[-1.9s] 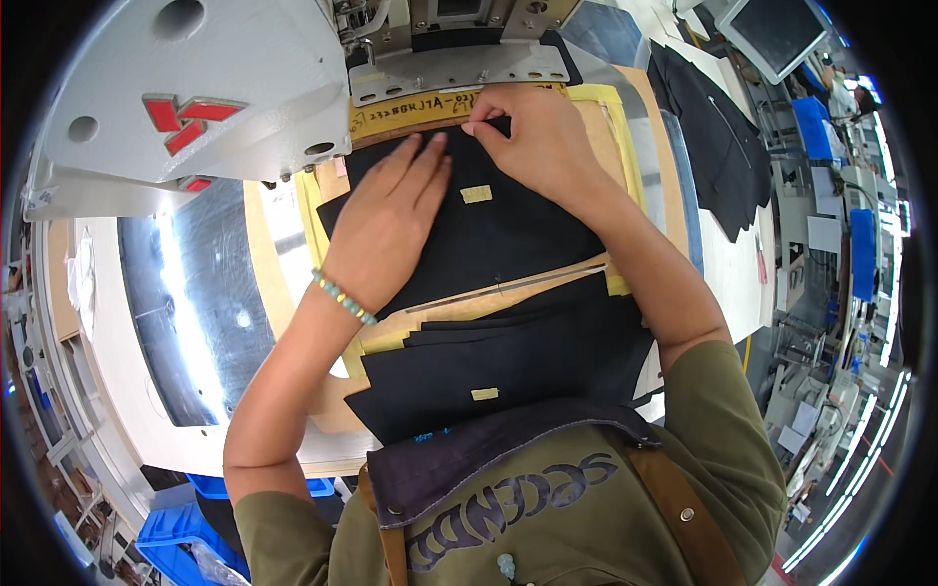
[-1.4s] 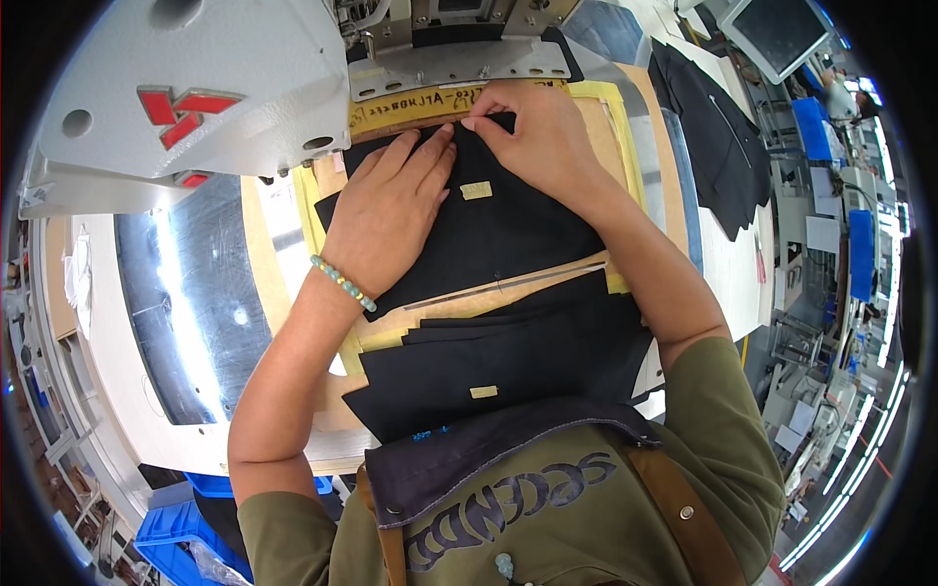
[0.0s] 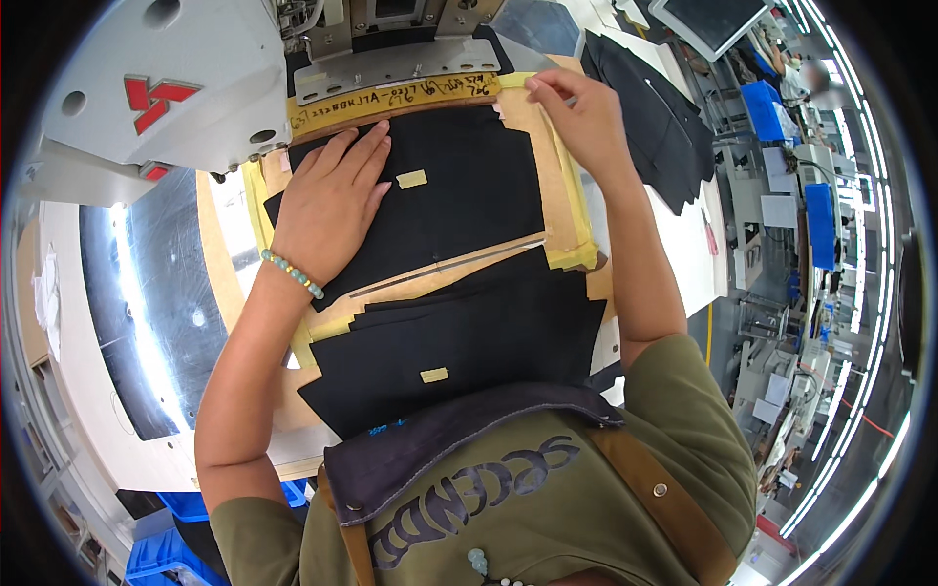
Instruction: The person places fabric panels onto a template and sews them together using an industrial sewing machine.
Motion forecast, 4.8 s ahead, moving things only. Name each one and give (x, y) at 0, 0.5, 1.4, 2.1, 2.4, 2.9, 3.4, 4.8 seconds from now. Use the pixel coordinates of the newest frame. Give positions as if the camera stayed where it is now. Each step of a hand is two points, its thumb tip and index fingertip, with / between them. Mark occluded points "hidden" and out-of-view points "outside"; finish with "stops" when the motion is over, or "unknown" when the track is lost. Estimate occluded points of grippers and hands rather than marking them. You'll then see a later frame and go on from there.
left hand: (375, 186)/(384, 138) (375, 189)/(385, 138) (381, 195)/(394, 139) (382, 195)/(391, 142) (381, 196)/(384, 141) (353, 184)/(348, 147) (318, 222)/(308, 172) (294, 215)/(319, 169)
right hand: (523, 90)/(527, 88) (484, 100)/(488, 107) (499, 112)/(491, 101) (468, 154)/(457, 129) (433, 162)/(409, 135) (430, 165)/(404, 143) (407, 150)/(404, 109) (412, 124)/(413, 116)

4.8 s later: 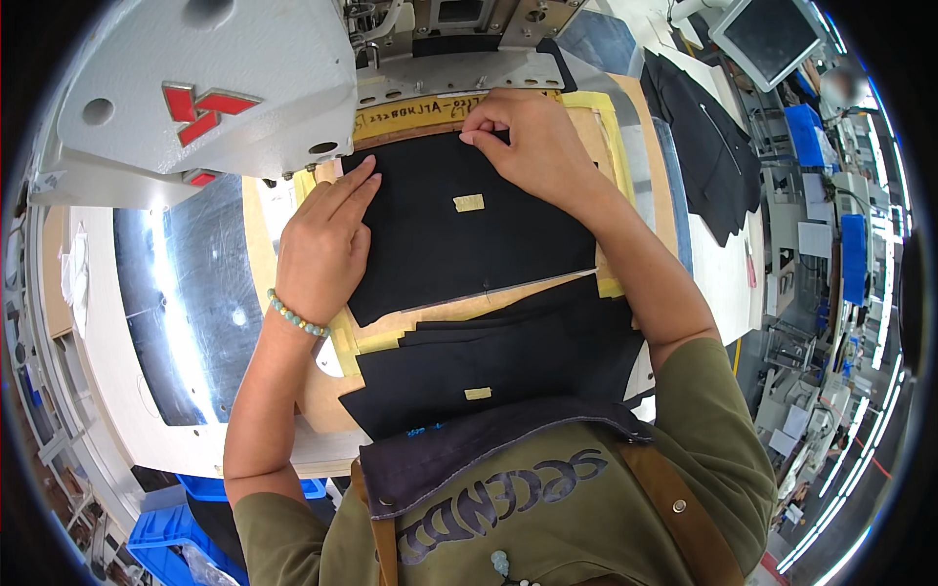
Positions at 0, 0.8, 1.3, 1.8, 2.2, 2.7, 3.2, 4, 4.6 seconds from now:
left hand: (345, 220)/(374, 175) (359, 214)/(380, 170) (437, 200)/(453, 155) (437, 198)/(451, 152) (436, 198)/(453, 154) (430, 203)/(444, 155) (388, 233)/(388, 181) (388, 235)/(384, 176) (384, 223)/(380, 171)
right hand: (472, 136)/(473, 128) (469, 130)/(473, 122) (472, 129)/(474, 120) (538, 127)/(533, 120) (492, 166)/(464, 148) (491, 169)/(463, 153) (499, 167)/(467, 151) (500, 169)/(467, 153) (493, 169)/(466, 154)

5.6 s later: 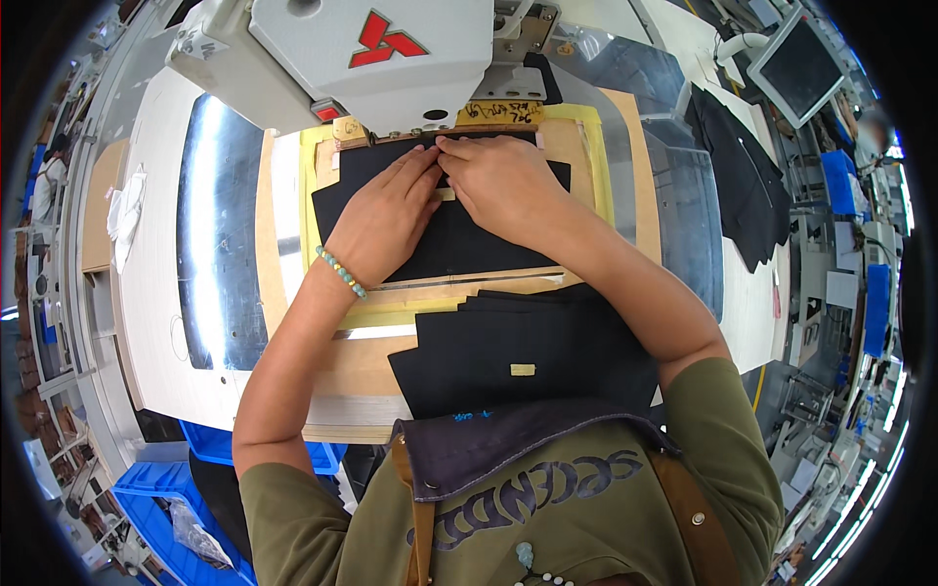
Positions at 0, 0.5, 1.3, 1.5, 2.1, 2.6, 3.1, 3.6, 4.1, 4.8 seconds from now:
black fabric panel with yellow sticker: (444, 214) (443, 215) (444, 214) (440, 213) (435, 212) (394, 214) (389, 217) (387, 218) (415, 219) (495, 210)
left hand: (427, 204)/(440, 164) (434, 200)/(440, 162) (435, 199)/(438, 161) (433, 199)/(436, 163) (426, 199)/(429, 163) (475, 205)/(486, 166) (478, 202)/(484, 162) (298, 201)/(289, 176) (305, 199)/(302, 184) (385, 192)/(375, 164)
right hand: (464, 181)/(454, 166) (463, 181)/(456, 166) (467, 177)/(458, 159) (480, 177)/(472, 152) (515, 179)/(505, 158) (526, 193)/(517, 170) (602, 196)/(593, 176) (524, 209)/(507, 174) (515, 184)/(530, 160) (571, 178)/(594, 166)

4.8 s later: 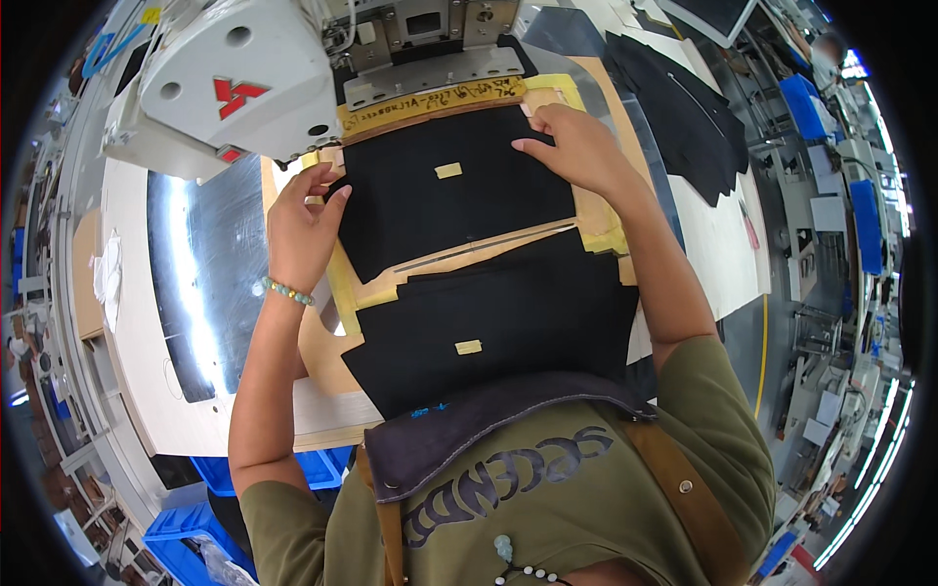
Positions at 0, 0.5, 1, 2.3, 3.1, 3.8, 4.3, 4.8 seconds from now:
black fabric panel with yellow sticker: (451, 189) (481, 215) (525, 277) (757, 392) (776, 304) hidden hidden hidden
black fabric panel with zipper: (684, 117) (684, 117) (684, 117) (684, 117) (684, 117) (688, 124) (732, 126) (586, 119)
left hand: (343, 192)/(330, 169) (338, 192)/(346, 183) (451, 252)/(454, 225) (419, 276)/(437, 247) (408, 291)/(420, 265) (437, 310)/(440, 293) (434, 275)/(439, 242) (441, 261)/(445, 231)
right hand: (520, 143)/(542, 128) (572, 162)/(575, 143) (599, 255)/(576, 217) (783, 379)/(796, 363) (754, 318)/(759, 310) (698, 112)/(696, 96) (788, 99)/(782, 86) (591, 58)/(590, 52)

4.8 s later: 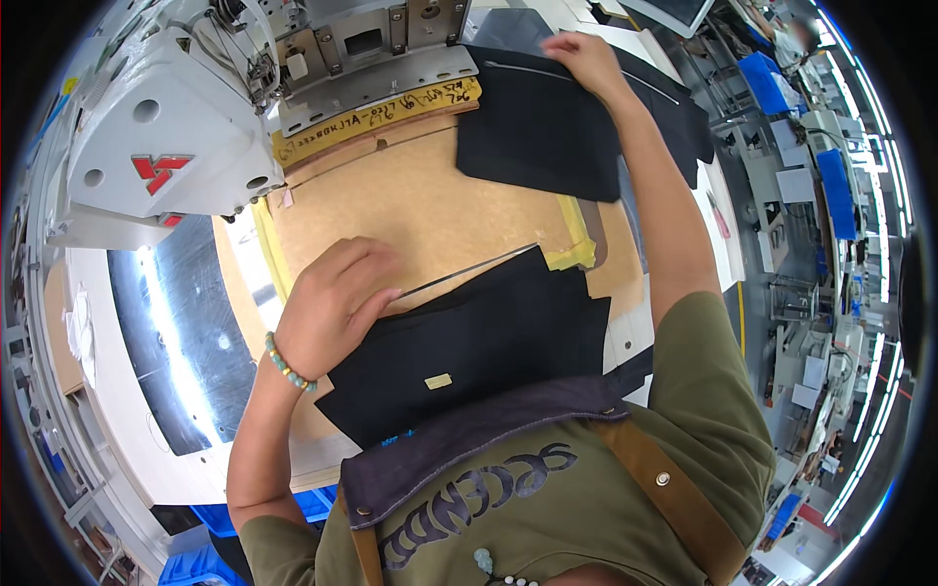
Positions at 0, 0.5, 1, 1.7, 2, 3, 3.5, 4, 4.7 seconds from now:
black fabric panel with zipper: (539, 120) (470, 130) (428, 138) (372, 158) (371, 157) (385, 156) (381, 156) (377, 158) (382, 164)
left hand: (394, 294)/(395, 262) (392, 204)/(404, 174) (379, 205)/(388, 187) (316, 229)/(322, 202) (313, 227)/(317, 202) (303, 227)/(309, 206) (298, 224)/(306, 205) (313, 228)/(315, 207) (306, 227)/(313, 207)
right hand: (543, 52)/(541, 45) (495, 65)/(493, 55) (526, 150)/(522, 139) (483, 157)/(479, 147) stops

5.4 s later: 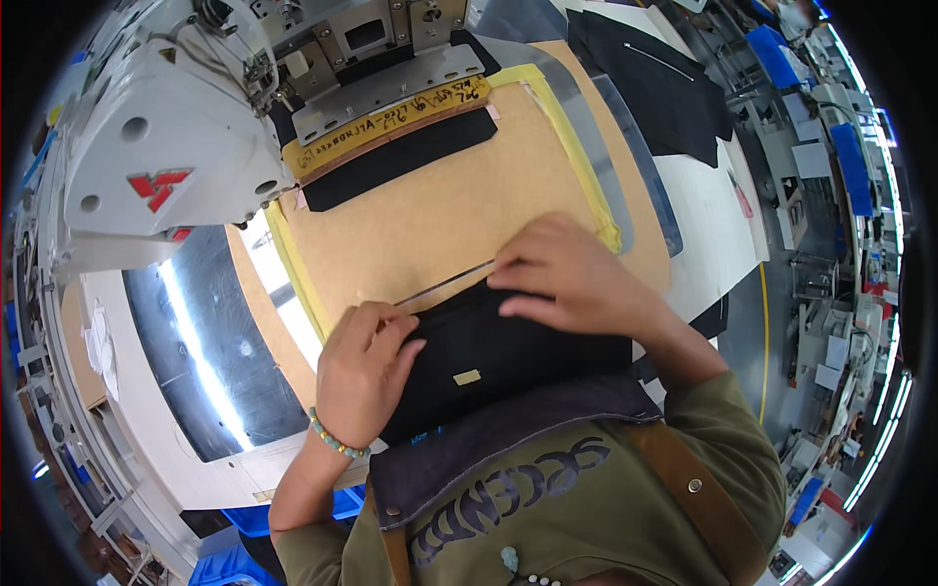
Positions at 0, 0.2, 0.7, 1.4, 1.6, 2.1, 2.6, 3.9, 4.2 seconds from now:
black fabric panel with yellow sticker: (487, 355) (487, 355) (487, 355) (487, 355) (487, 355) (483, 370) (478, 388) (426, 215) (424, 217)
left hand: (413, 346)/(407, 315) (377, 285)/(369, 238) (368, 258)/(351, 206) (372, 278)/(364, 233) (395, 338)/(388, 316) (412, 357)/(409, 322) (419, 388)/(415, 378) (311, 234)/(320, 203) (309, 234)/(317, 203)
right hand: (513, 305)/(500, 273) (504, 203)/(497, 156) (491, 193)/(491, 136) (509, 199)/(499, 150) (529, 250)/(519, 222) (487, 347)/(477, 317) (467, 365)/(458, 353) (412, 137)/(414, 131) (408, 137)/(410, 132)

